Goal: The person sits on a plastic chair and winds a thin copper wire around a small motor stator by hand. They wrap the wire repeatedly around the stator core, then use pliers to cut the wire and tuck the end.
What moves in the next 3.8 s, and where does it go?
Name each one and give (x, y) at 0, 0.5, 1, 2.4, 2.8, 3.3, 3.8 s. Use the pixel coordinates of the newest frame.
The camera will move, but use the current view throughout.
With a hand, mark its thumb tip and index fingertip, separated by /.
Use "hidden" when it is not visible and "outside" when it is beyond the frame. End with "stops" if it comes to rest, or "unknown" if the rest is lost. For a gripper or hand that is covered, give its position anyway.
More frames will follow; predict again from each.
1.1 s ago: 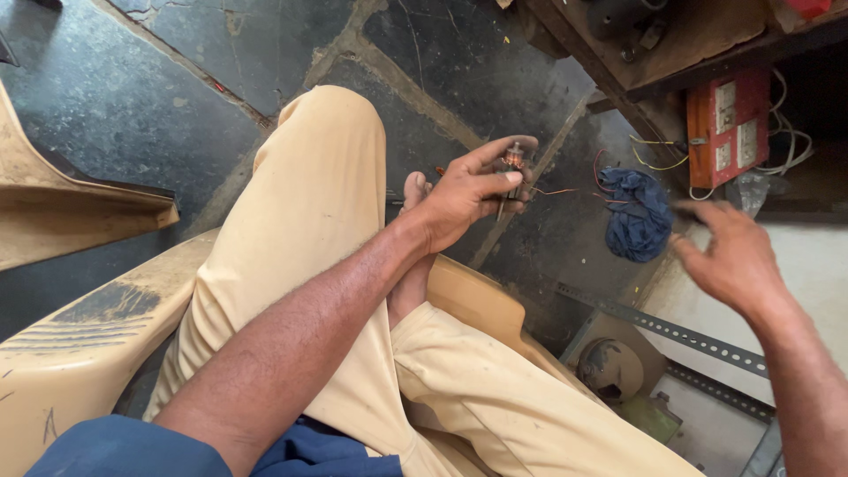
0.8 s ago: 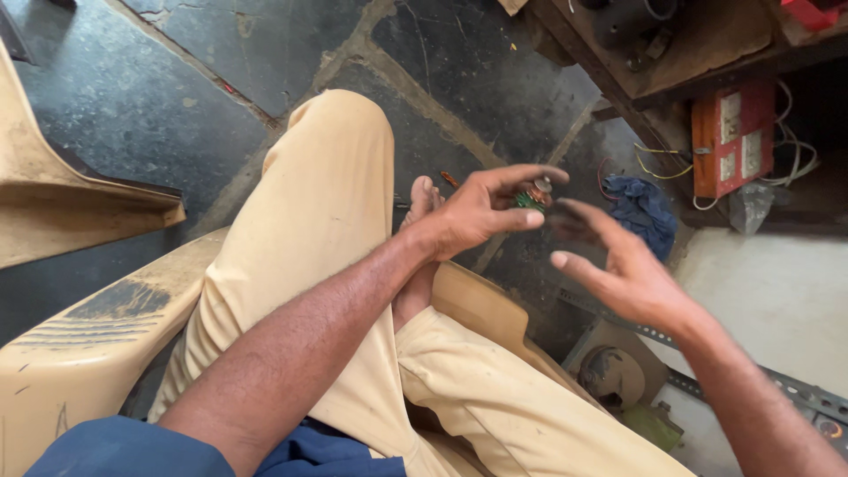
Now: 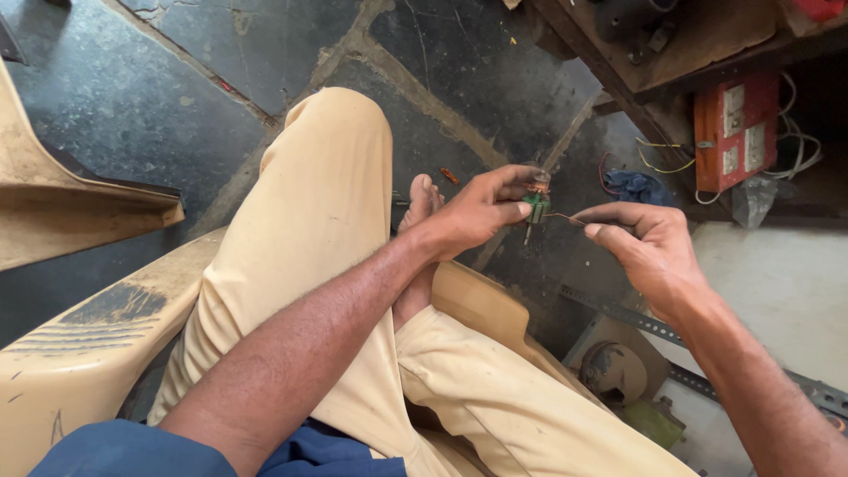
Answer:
small motor armature: (537, 203) (527, 189) (523, 261) (528, 218) (520, 200) (510, 185) (494, 190)
thin copper wire: (562, 216) (564, 220) (559, 282) (576, 221) (566, 228) (580, 217) (651, 191)
left hand: (527, 208)/(539, 172) (517, 179)/(536, 172) (524, 259)/(539, 244) (526, 208)/(544, 200) (530, 226)/(531, 181) (526, 205)/(512, 165) (505, 175)/(525, 164)
right hand: (594, 232)/(578, 223) (606, 240)/(590, 228) (588, 284)/(577, 268) (629, 226)/(612, 210) (630, 232)/(608, 229) (649, 238)/(626, 233) (720, 218)/(702, 213)

